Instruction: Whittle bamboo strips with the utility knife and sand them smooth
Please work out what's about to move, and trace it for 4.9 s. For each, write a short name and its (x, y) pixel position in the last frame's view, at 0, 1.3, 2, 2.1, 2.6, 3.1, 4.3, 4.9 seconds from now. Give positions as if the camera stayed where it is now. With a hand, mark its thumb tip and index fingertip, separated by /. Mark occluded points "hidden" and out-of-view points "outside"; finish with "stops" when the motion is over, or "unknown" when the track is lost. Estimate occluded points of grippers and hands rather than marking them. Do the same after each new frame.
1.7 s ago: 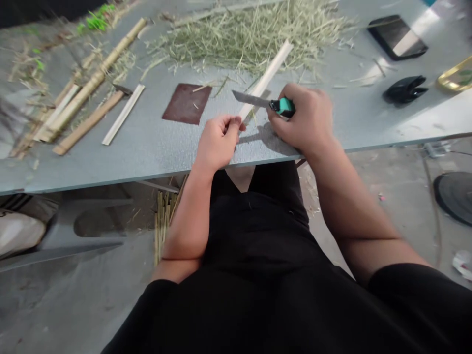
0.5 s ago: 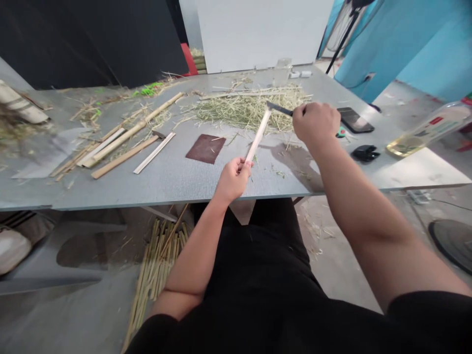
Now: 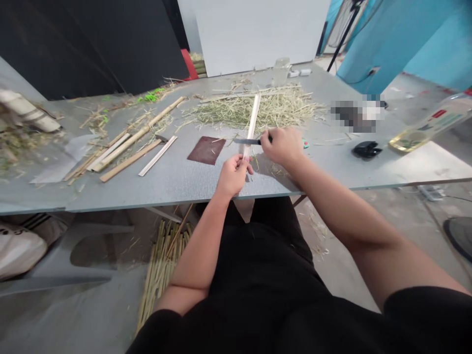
flat bamboo strip: (251, 131) (252, 129) (248, 125) (248, 128) (247, 125) (266, 141) (246, 125) (248, 131)
green and black utility knife: (265, 142) (264, 145) (261, 143) (259, 146) (267, 140) (286, 123) (264, 143) (301, 108)
left hand: (248, 156)/(251, 161) (248, 155)/(251, 162) (245, 152)/(249, 158) (246, 154)/(251, 159) (245, 151)/(249, 159) (253, 161)/(255, 171) (244, 153)/(249, 157) (242, 156)/(247, 161)
right hand: (265, 131)/(268, 144) (261, 137)/(263, 145) (258, 134)/(261, 144) (257, 136)/(261, 145) (269, 129)/(270, 139) (289, 117)/(286, 127) (260, 135)/(264, 145) (310, 99)/(301, 118)

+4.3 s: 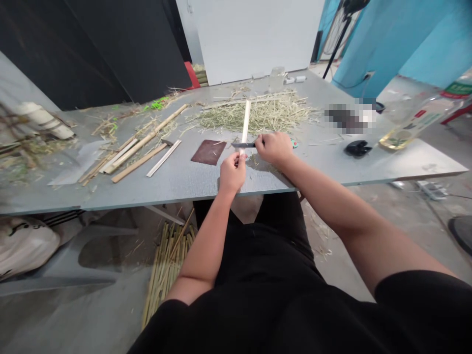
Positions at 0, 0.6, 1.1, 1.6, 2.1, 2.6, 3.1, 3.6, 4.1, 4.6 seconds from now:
flat bamboo strip: (245, 128) (246, 133) (251, 106) (248, 130) (246, 116) (253, 115) (251, 118) (255, 122) (249, 124) (256, 123)
green and black utility knife: (262, 145) (295, 112) (271, 105) (289, 113) (269, 103) (267, 131) (263, 142) (268, 136) (279, 114) (266, 140)
left hand: (243, 154)/(248, 158) (242, 156)/(246, 162) (251, 136)/(252, 136) (250, 140)/(251, 150) (252, 141)/(252, 142) (254, 137)/(254, 143) (256, 140)/(250, 150) (252, 138)/(251, 145) (252, 140)/(252, 143) (252, 143)/(254, 153)
right hand: (258, 137)/(262, 147) (303, 104)/(295, 121) (266, 108)/(272, 104) (279, 123)/(284, 111) (266, 101)/(269, 114) (257, 130)/(269, 137) (252, 142)/(266, 148) (257, 135)/(272, 139) (271, 115)/(280, 118) (258, 134)/(272, 144)

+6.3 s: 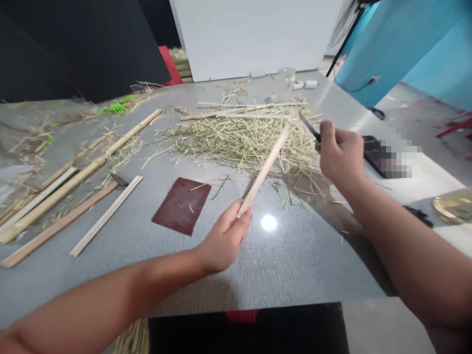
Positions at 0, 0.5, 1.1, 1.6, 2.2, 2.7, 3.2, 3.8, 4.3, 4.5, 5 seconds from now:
flat bamboo strip: (262, 175) (239, 167) (260, 166) (251, 164) (258, 176) (241, 171) (259, 175) (230, 158) (261, 168) (261, 170) (242, 162)
green and black utility knife: (319, 139) (288, 179) (279, 189) (276, 184) (288, 168) (282, 179) (277, 188) (279, 182) (275, 189) (276, 186) (300, 154)
left hand: (253, 205)/(249, 222) (249, 196)/(235, 221) (255, 202)/(248, 222) (252, 197)/(248, 204) (247, 206)/(255, 207) (248, 197)/(249, 207) (250, 206)/(256, 210) (246, 193)/(241, 206) (252, 203)/(255, 214) (251, 203)/(254, 214) (249, 191)/(242, 210)
right hand: (320, 122)/(321, 153) (261, 183)/(276, 179) (266, 194)/(270, 192) (257, 184)/(276, 188) (284, 160)/(292, 177) (270, 170)/(286, 186) (272, 177)/(288, 193) (270, 170)/(286, 188) (266, 180)/(282, 197) (269, 174)/(284, 190) (297, 145)/(304, 164)

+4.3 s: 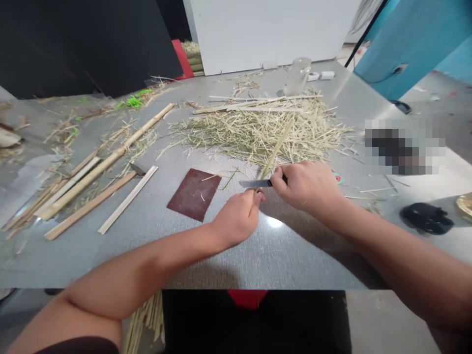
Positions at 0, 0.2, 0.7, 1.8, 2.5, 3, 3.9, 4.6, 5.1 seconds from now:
flat bamboo strip: (271, 160) (271, 162) (253, 154) (269, 156) (261, 158) (248, 157) (262, 168) (247, 159) (259, 169)
green and black utility knife: (284, 181) (285, 178) (312, 147) (280, 180) (313, 135) (272, 161) (277, 158) (269, 166) (315, 138)
left hand: (261, 194)/(264, 204) (260, 194)/(263, 204) (259, 181)/(251, 200) (260, 194)/(253, 211) (256, 180)/(252, 194) (250, 177)/(247, 197) (255, 178)/(251, 194) (249, 177)/(248, 195) (255, 185)/(253, 199)
right hand: (276, 172)/(291, 189) (279, 167)/(293, 182) (309, 138)/(315, 157) (276, 169)/(286, 184) (305, 116)/(309, 148) (269, 151)/(275, 167) (273, 148)/(283, 164) (263, 151)/(273, 169) (305, 129)/(308, 147)

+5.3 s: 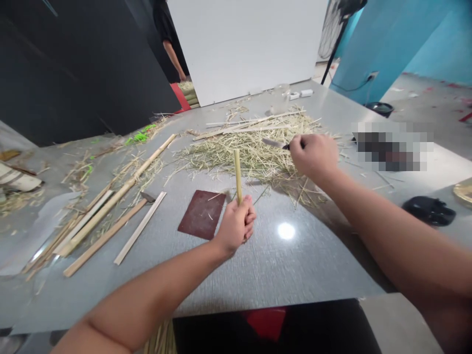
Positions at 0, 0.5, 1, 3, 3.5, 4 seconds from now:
flat bamboo strip: (239, 184) (249, 181) (259, 192) (217, 172) (219, 173) (214, 175)
green and black utility knife: (295, 146) (272, 175) (302, 147) hidden hidden (283, 116)
left hand: (256, 191)/(247, 214) (255, 192)/(249, 215) (259, 198)/(251, 220) (224, 169)/(226, 187) (224, 170)/(228, 188) (227, 172)/(222, 191)
right hand: (296, 137)/(297, 155) (266, 165)/(276, 181) (296, 139)/(299, 155) unknown

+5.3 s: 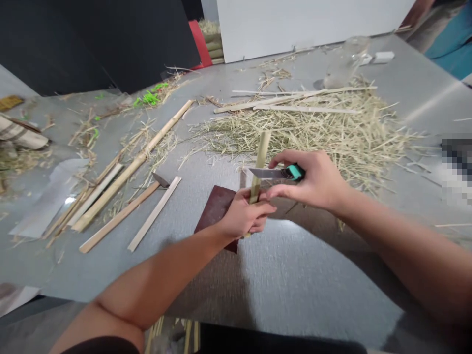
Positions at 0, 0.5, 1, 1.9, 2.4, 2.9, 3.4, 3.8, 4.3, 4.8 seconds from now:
flat bamboo strip: (257, 177) (261, 163) (268, 171) (269, 171) (256, 166) (270, 176) (262, 172) (269, 177) (261, 173) (272, 177)
green and black utility knife: (289, 174) (306, 152) (300, 156) (321, 139) (340, 121) (307, 149) (284, 173) (317, 138) (294, 164) (335, 127)
left hand: (292, 210)/(261, 206) (288, 200)/(252, 201) (300, 220)/(256, 212) (259, 181)/(251, 209) (250, 178)/(251, 206) (262, 185)/(251, 215) (279, 197)/(259, 212) (283, 189)/(263, 214) (275, 203)/(256, 216) (275, 217)/(250, 223)
right hand: (256, 186)/(272, 172) (287, 143)/(301, 163) (291, 141)/(308, 163) (313, 122)/(322, 150) (333, 108)/(335, 134) (299, 137)/(310, 156) (274, 165)/(291, 178) (312, 125)/(319, 152) (284, 153)/(297, 169) (332, 109)/(337, 140)

